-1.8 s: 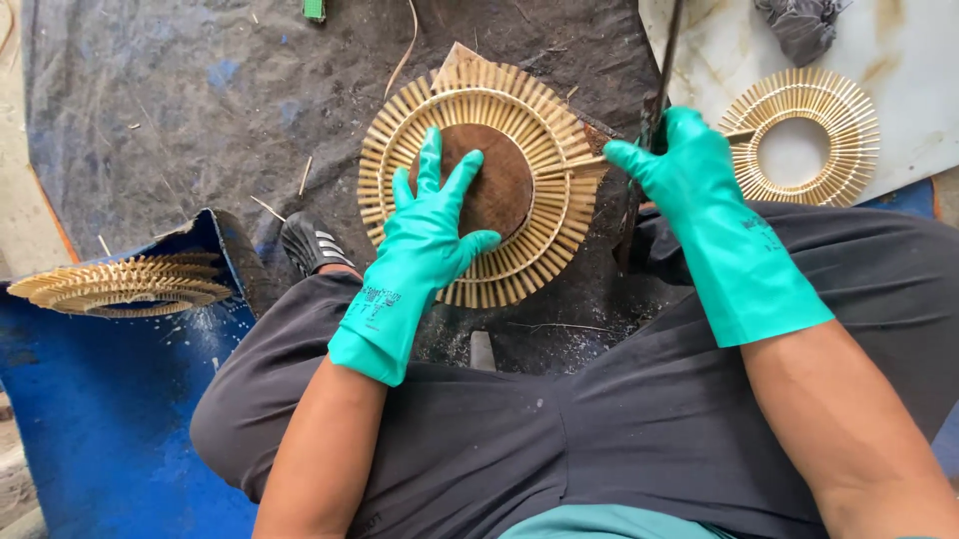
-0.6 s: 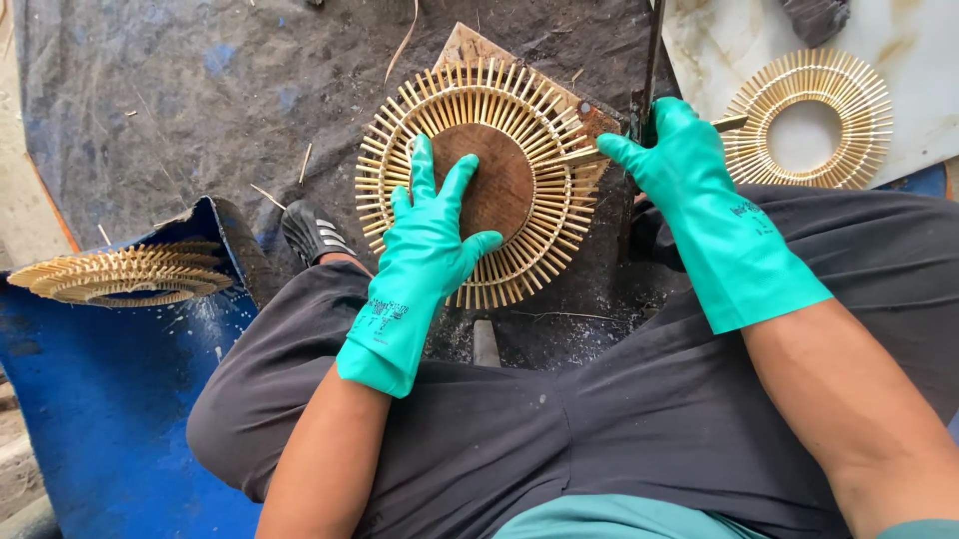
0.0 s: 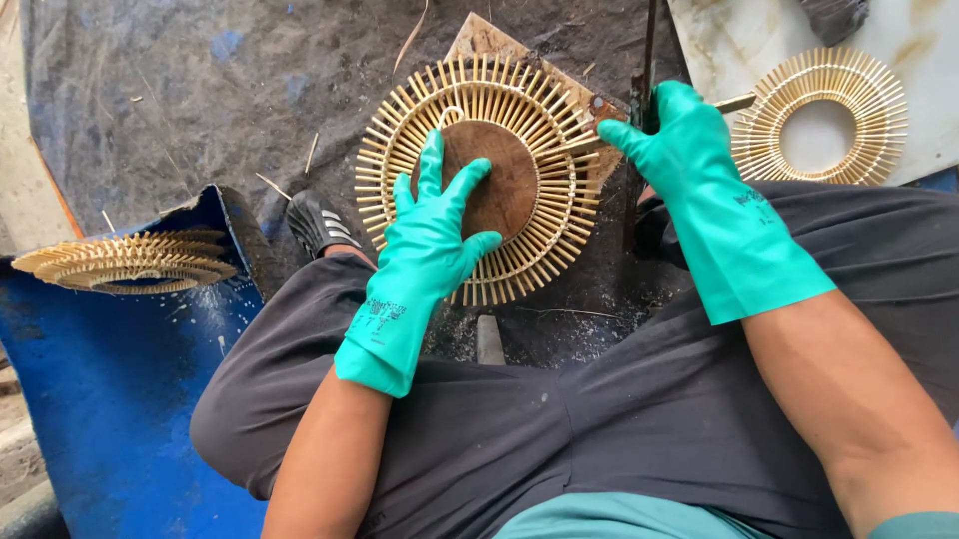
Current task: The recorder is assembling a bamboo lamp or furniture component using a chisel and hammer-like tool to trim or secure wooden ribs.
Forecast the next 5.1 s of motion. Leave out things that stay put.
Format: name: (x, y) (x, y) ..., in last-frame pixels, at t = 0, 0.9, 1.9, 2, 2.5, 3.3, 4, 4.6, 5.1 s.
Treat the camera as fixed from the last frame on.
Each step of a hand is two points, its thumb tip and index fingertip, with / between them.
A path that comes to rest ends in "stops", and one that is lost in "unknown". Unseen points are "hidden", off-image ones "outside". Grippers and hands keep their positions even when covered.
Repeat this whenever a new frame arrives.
spoked bamboo ring with wooden center disc: (479, 180) (468, 188) (468, 209) (465, 204) (467, 197) (452, 192) (454, 188) (456, 185) (523, 191)
long dark metal knife: (644, 112) (774, 218) (661, 114) (651, 116) (610, 149) (683, 75) (678, 106) (621, 148) (629, 124)
thin flat bamboo stick: (644, 127) (623, 211) hidden hidden hidden hidden hidden hidden hidden
left hand: (493, 250)/(482, 170) (488, 247)/(469, 163) (401, 222)/(348, 191) (423, 224)/(352, 181) (421, 211)/(358, 165) (456, 223)/(389, 152) (454, 220)/(390, 142) (360, 194)/(335, 197) (457, 254)/(468, 202)
right hand: (604, 131)/(651, 116) (617, 212)/(628, 200) (620, 134)/(631, 144) (615, 141)/(625, 148) (588, 164)/(604, 171) (594, 69)/(602, 88) (615, 95)/(611, 105) (576, 107)/(586, 135) (576, 133)/(596, 179)

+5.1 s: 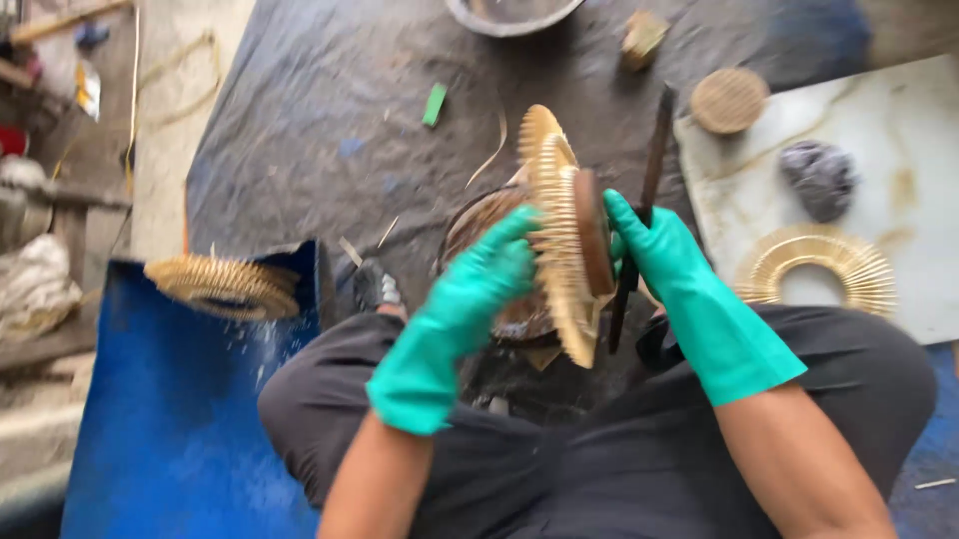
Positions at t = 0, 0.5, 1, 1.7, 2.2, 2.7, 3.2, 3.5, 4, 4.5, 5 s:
spoked bamboo ring with wooden center disc: (566, 235) (667, 252) (523, 253) (517, 239) (523, 235) (522, 238) (521, 235) (525, 241) (524, 233) stops
long dark metal knife: (644, 210) (705, 241) (778, 280) (669, 397) (657, 388) (666, 365) (669, 352) stops
left hand: (520, 253)/(531, 227) (672, 271)/(645, 242) (541, 274)/(523, 225) (530, 300)/(542, 213) (556, 274)/(549, 190) (551, 279)/(550, 192) (550, 285)/(552, 197) (565, 276)/(559, 205) (567, 271)/(547, 193) (563, 277)/(557, 196) (560, 279)/(559, 200)
right hand: (607, 208)/(618, 248) (768, 235)/(726, 249) (792, 236)/(767, 214) (672, 349)/(650, 345) (668, 324)/(647, 318) (663, 317)/(646, 313) (668, 309)/(654, 304) (662, 309)/(651, 302) (667, 308)/(656, 300) stops

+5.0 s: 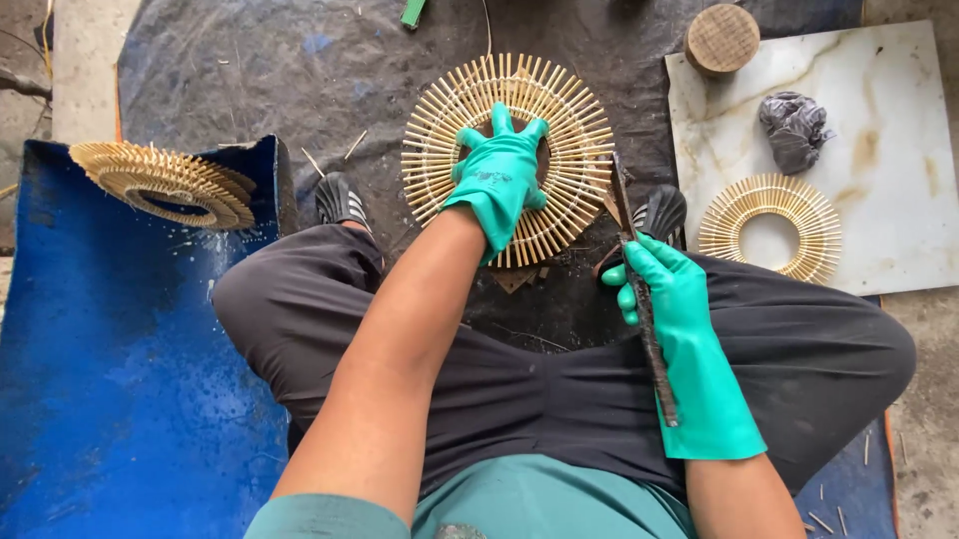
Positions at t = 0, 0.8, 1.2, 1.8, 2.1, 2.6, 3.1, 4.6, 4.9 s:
left hand: (539, 212)/(545, 131) (547, 204)/(532, 128) (545, 209)/(540, 130) (548, 203)/(550, 136) (547, 205)/(553, 138) (545, 211)/(556, 152) (550, 205)/(539, 130) (546, 210)/(539, 131) (553, 204)/(545, 138)

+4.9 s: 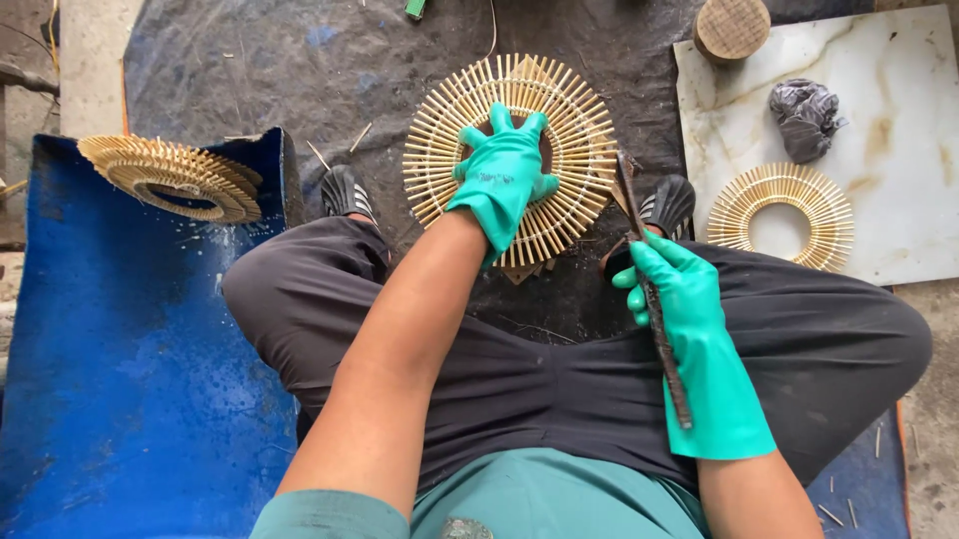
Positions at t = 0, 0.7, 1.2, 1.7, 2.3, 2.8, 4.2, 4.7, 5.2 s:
left hand: (554, 192)/(545, 125) (546, 202)/(550, 131) (540, 208)/(540, 121) (545, 196)/(545, 123) (542, 197)/(538, 123) (540, 199)/(539, 121) stops

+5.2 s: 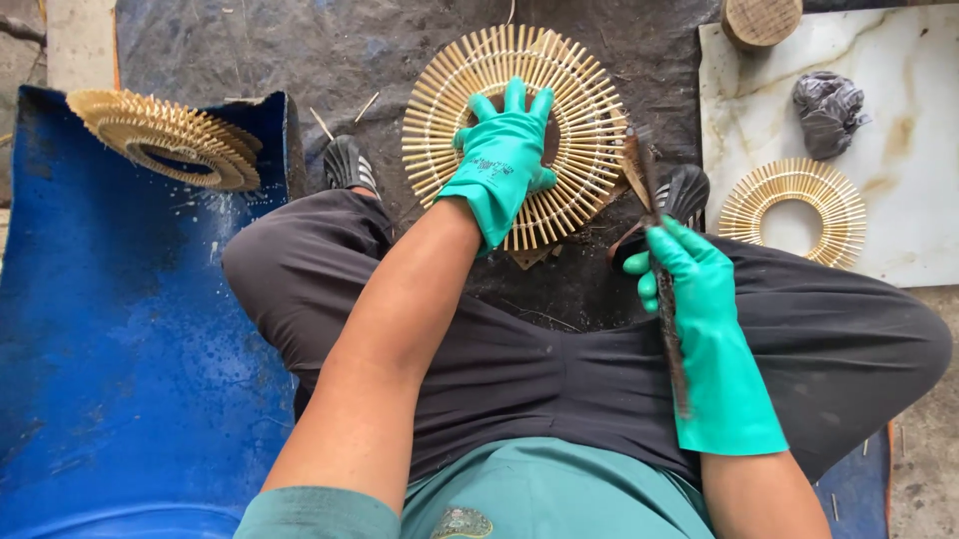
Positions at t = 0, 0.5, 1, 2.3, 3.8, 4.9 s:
left hand: (550, 188)/(551, 96) (548, 190)/(551, 96) (547, 189)/(552, 97) (544, 185)/(546, 92) (537, 181)/(535, 92) (522, 183)/(545, 107)

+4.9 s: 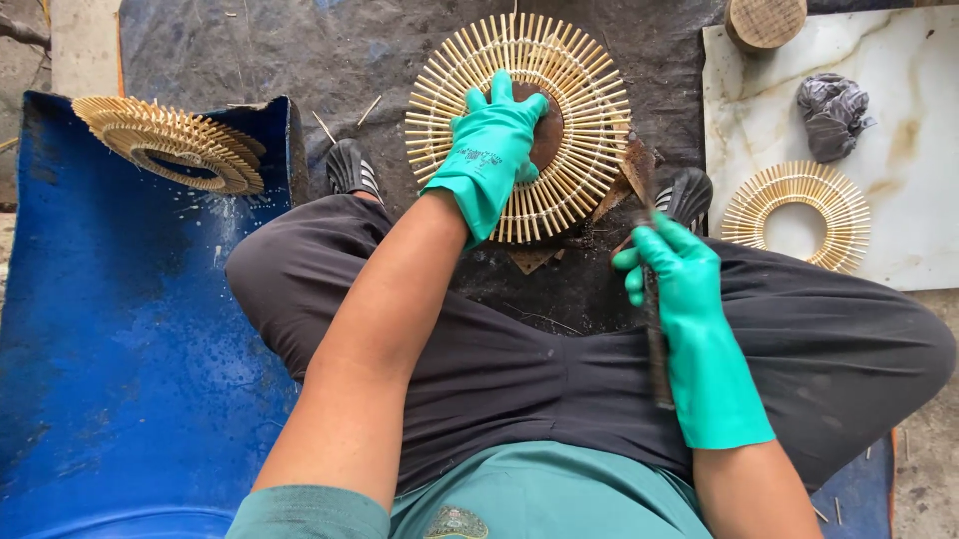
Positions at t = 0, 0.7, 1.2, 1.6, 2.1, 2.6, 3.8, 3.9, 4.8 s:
long dark metal knife: (652, 273) (650, 272) (655, 271) (656, 269) (661, 260) (661, 255) (645, 279) (642, 282) (645, 273)
left hand: (521, 186)/(544, 111) (517, 169)/(547, 113) (528, 156)/(548, 117) (524, 163)/(549, 119) (509, 177)/(551, 127) (509, 170)/(545, 133) (513, 179)/(537, 119) (517, 178)/(528, 116) (524, 179)/(525, 109)
right hand: (643, 231)/(638, 219) (646, 232)/(641, 217) (643, 234)/(639, 219) (649, 231)/(649, 212) (650, 225)/(649, 210) (649, 226)/(650, 204) (631, 245)/(625, 231) (630, 246)/(624, 232) (634, 237)/(632, 216)

